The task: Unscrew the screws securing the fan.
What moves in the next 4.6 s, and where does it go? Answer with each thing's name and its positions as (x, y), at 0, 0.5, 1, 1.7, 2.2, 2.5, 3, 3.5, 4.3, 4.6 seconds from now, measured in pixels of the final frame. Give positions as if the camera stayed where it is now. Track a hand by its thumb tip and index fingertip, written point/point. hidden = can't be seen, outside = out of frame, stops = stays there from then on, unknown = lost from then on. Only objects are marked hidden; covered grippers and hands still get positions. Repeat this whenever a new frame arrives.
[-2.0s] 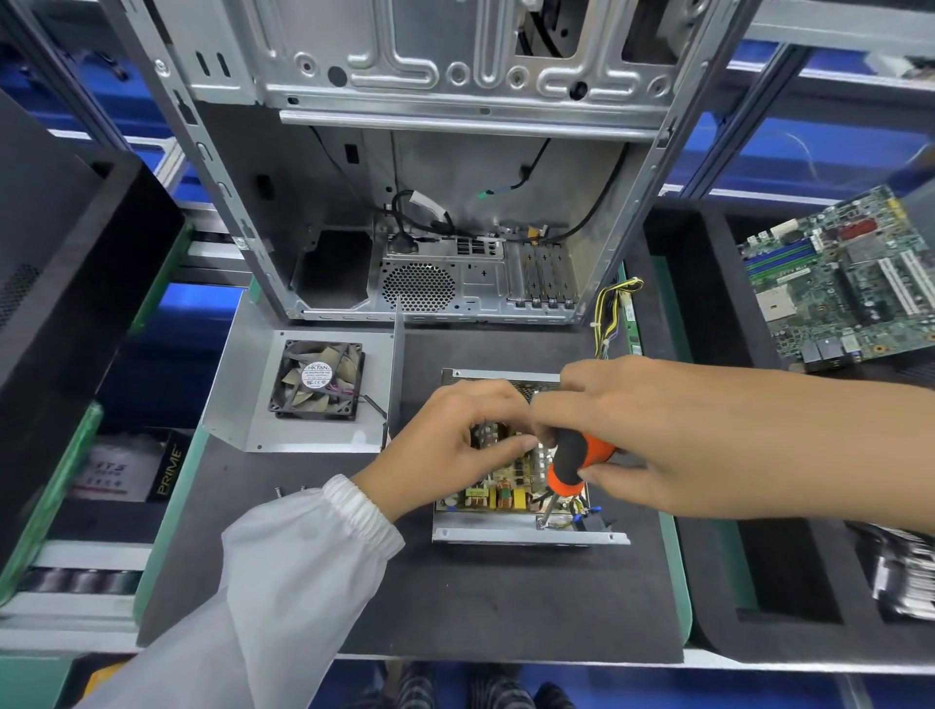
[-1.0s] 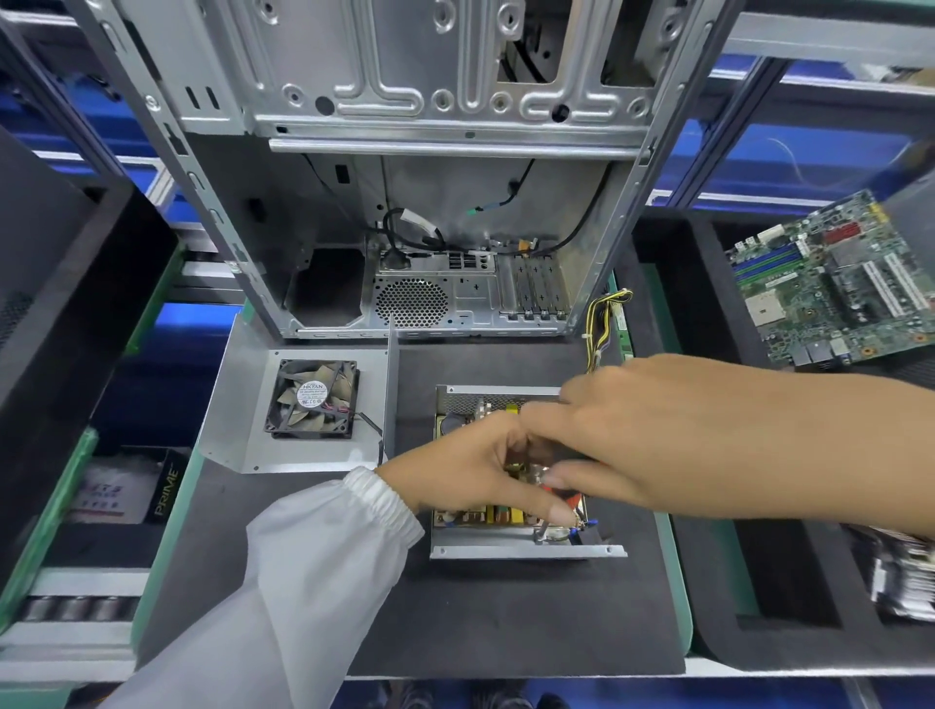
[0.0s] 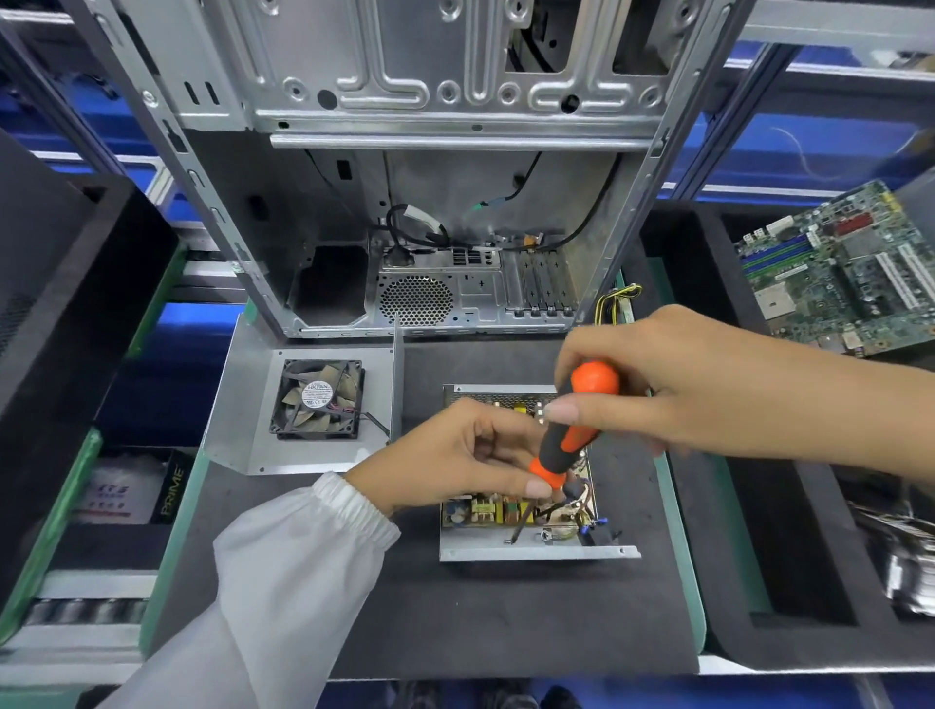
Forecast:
orange and black screwdriver: (560, 444) (495, 388) (443, 317) (467, 395) (442, 488) (433, 494) (424, 483) (454, 465) (441, 465) (463, 458)
left hand: (542, 487)/(575, 454) (502, 420)/(524, 399) (460, 356)/(486, 328) (468, 442)/(478, 415) (403, 507)/(412, 501) (429, 528)/(435, 520) (396, 494)/(427, 474) (471, 508)/(483, 485) (465, 504)/(488, 483) (485, 505)/(485, 473)
right hand: (545, 426)/(562, 401) (558, 471)/(549, 477) (494, 476)/(504, 483) (419, 403)/(493, 385) (425, 504)/(454, 469) (417, 518)/(450, 478) (400, 516)/(438, 465) (375, 547)/(451, 416) (375, 470)/(436, 401) (388, 494)/(464, 400)

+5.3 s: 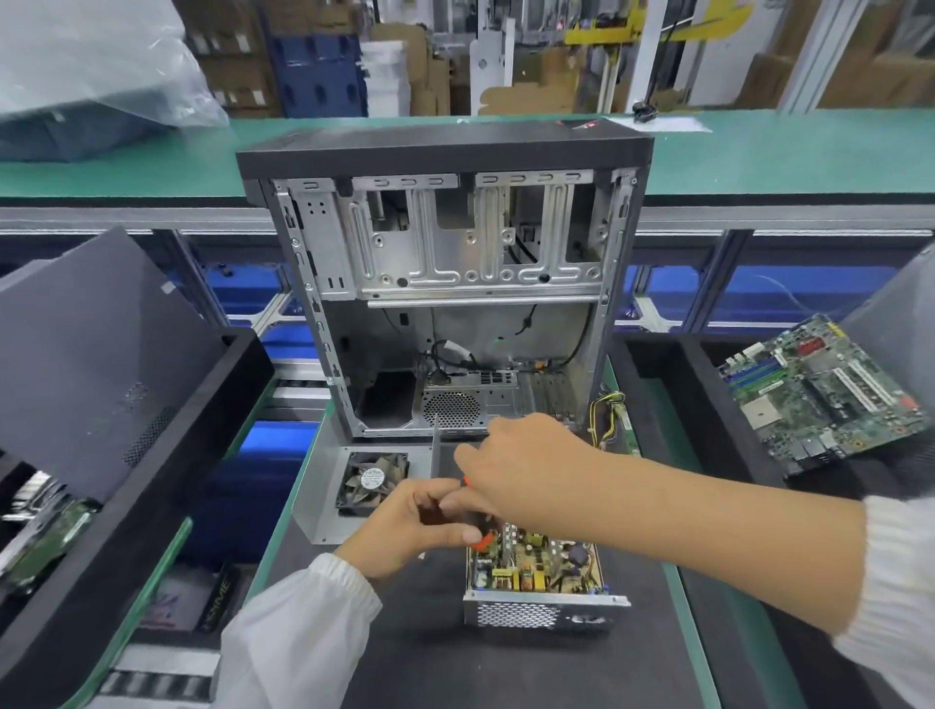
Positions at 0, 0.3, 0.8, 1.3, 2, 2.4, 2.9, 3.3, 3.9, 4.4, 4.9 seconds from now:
orange and black screwdriver: (478, 523) (485, 510) (471, 515) (469, 506) (469, 515) (467, 523) (466, 524) (461, 515) (461, 524) (468, 509) (468, 500)
left hand: (487, 521)/(495, 503) (469, 520)/(493, 492) (479, 538)/(472, 523) (480, 545)/(470, 518) (476, 541)/(486, 517) (485, 550)/(480, 527) (484, 547)/(490, 518) (484, 548)/(483, 508) (482, 545)/(490, 506) (484, 551)/(488, 511) (485, 547)/(484, 526)
right hand: (433, 495)/(468, 455) (475, 479)/(465, 460) (432, 507)/(457, 469) (434, 518)/(465, 469) (452, 509)/(434, 489) (431, 515)/(446, 484) (426, 498)/(446, 473) (421, 514)/(464, 465) (417, 512)/(450, 477) (435, 534)/(465, 474) (431, 522)/(459, 463)

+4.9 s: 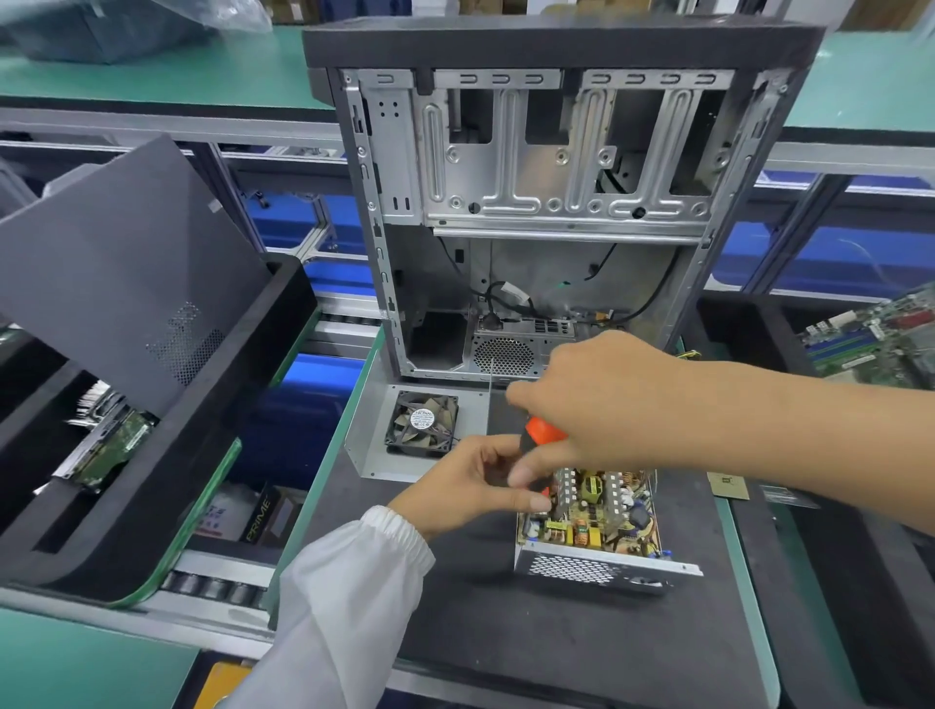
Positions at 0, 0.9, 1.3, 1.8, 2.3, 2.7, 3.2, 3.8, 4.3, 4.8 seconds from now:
orange and black screwdriver: (539, 450) (542, 451) (548, 465) (543, 425) (581, 411) (594, 417) (571, 394) (535, 385) (531, 408) (570, 333)
left hand: (552, 500)/(549, 479) (552, 492)/(567, 455) (536, 496)/(530, 479) (492, 473)/(514, 464) (517, 541)/(515, 528) (519, 537)/(519, 537) (484, 449)/(482, 443) (534, 416)/(548, 404) (515, 365)/(525, 364) (492, 378)/(512, 413)
right hand: (505, 470)/(533, 411) (509, 481)/(537, 423) (520, 495)/(517, 440) (522, 409)/(558, 402) (561, 374)/(610, 394) (571, 377)/(614, 402) (577, 359)/(585, 402) (562, 389)/(515, 401) (554, 387)/(523, 449) (575, 306)/(588, 317)

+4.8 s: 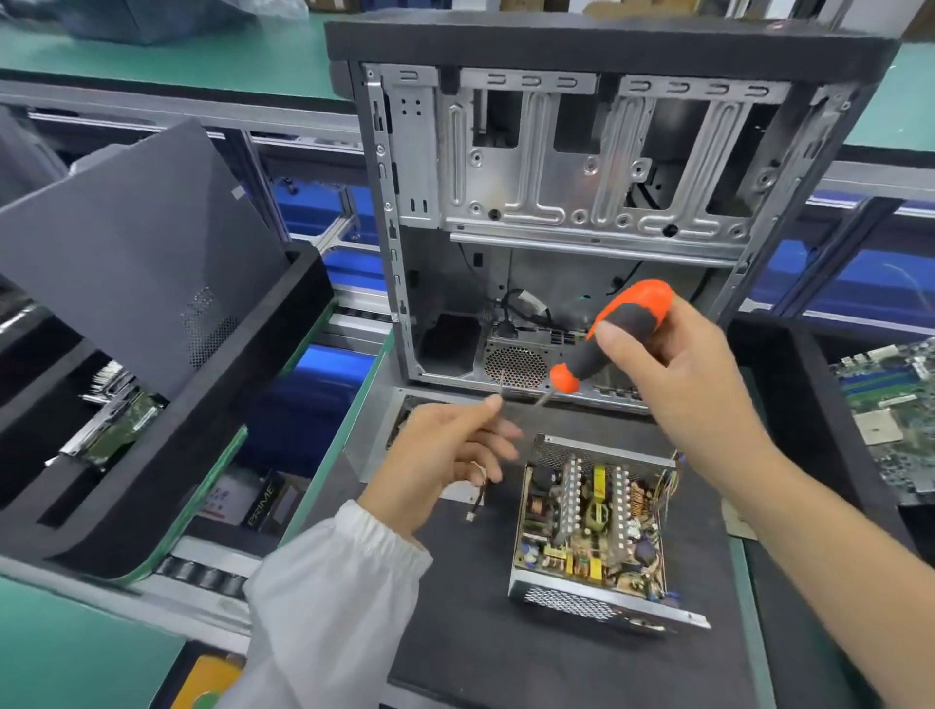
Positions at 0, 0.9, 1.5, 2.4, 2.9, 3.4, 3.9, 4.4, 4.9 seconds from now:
orange and black screwdriver: (586, 358) (546, 401) (541, 398) (547, 397) (554, 395) (545, 401) (551, 402) (546, 396) (542, 395)
left hand: (500, 396)/(518, 434) (443, 410)/(454, 399) (479, 411)/(488, 388) (570, 432)/(549, 403) (551, 426)/(562, 400) (552, 426)/(568, 408) (551, 415)/(570, 394) (552, 420)/(572, 398) (553, 423)/(565, 398)
right hand: (593, 331)/(606, 342) (537, 390)/(560, 381) (527, 396)/(553, 384) (513, 375)/(591, 366) (543, 405)/(574, 351) (556, 386)/(546, 359) (560, 383)/(545, 356) (540, 395)/(559, 362) (529, 394)/(554, 365)

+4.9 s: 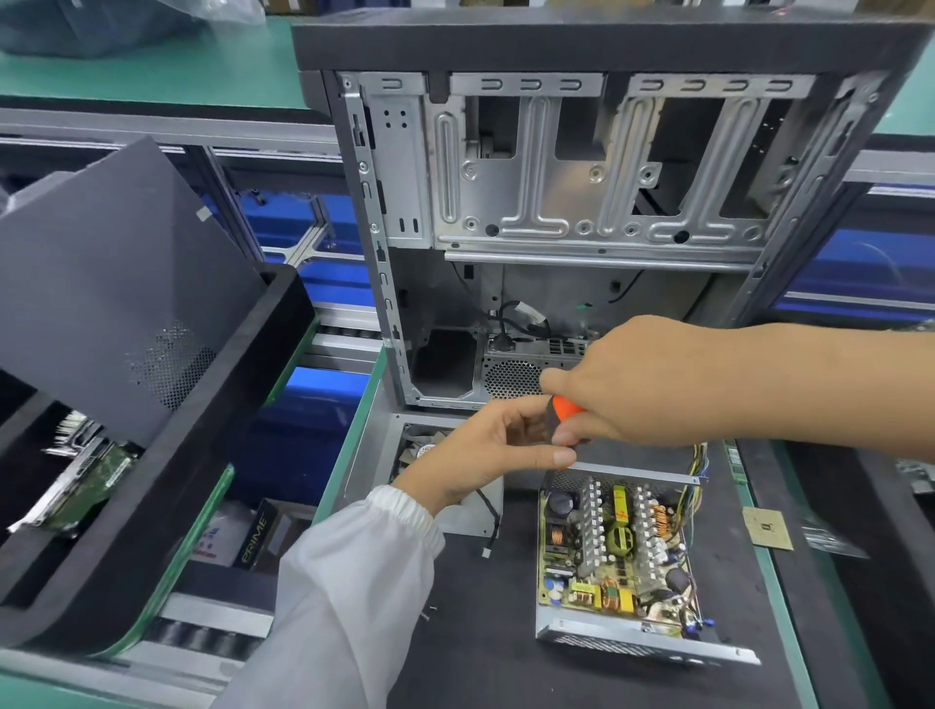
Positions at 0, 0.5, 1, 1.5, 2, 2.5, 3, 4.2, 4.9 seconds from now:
orange and black screwdriver: (560, 424) (557, 425) (560, 421) (564, 416) (569, 414) (570, 418) (566, 411) (584, 402) (560, 426)
left hand: (572, 452)/(587, 427) (570, 450)/(586, 426) (587, 455)/(588, 415) (589, 448)/(593, 417) (579, 448)/(582, 428) (585, 450)/(584, 420) (581, 452)/(571, 424) (551, 427)/(567, 407) (543, 434)/(555, 409)
right hand: (548, 426)/(570, 391) (549, 417)/(562, 385) (539, 419)/(567, 386) (548, 402)/(573, 392) (548, 402)/(585, 389) (544, 415)/(592, 386) (535, 416)/(591, 388) (576, 393)/(626, 361) (547, 420)/(582, 385)

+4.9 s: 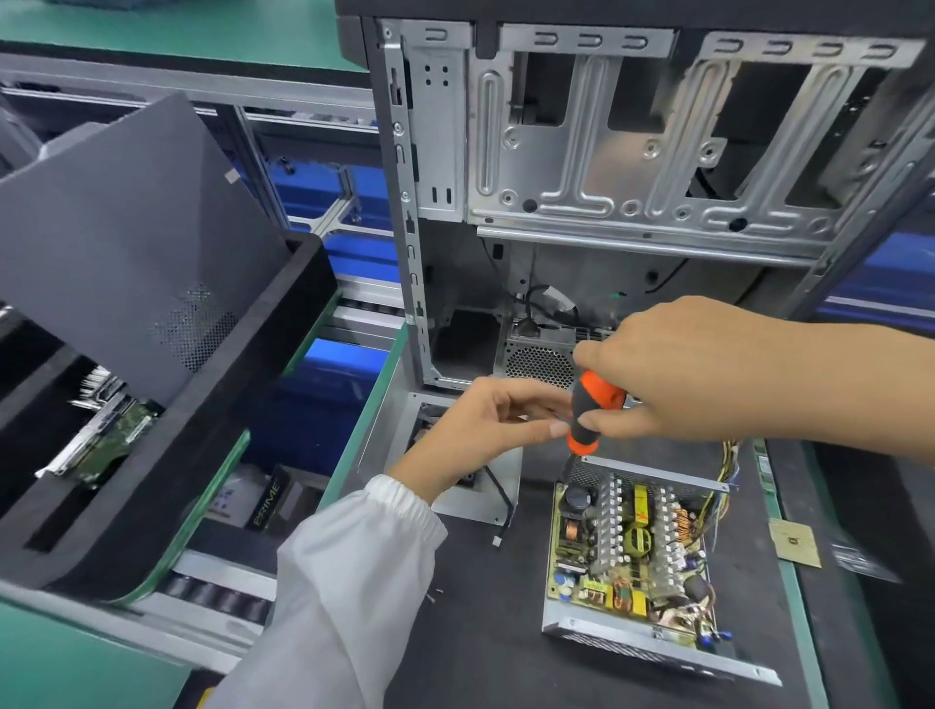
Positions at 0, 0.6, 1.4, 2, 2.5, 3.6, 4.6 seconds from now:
orange and black screwdriver: (587, 420) (583, 423) (579, 422) (570, 408) (573, 414) (593, 381) (576, 365)
left hand: (566, 426)/(581, 401) (564, 423)/(582, 404) (570, 444)/(570, 429) (588, 458)/(582, 419) (584, 468)/(596, 450) (525, 401)/(548, 399) (678, 425)/(702, 402)
right hand: (575, 412)/(616, 378) (572, 420)/(613, 385) (530, 417)/(607, 384) (532, 401)/(566, 377) (524, 441)/(606, 390) (580, 359)/(663, 328) (611, 408)/(599, 414)

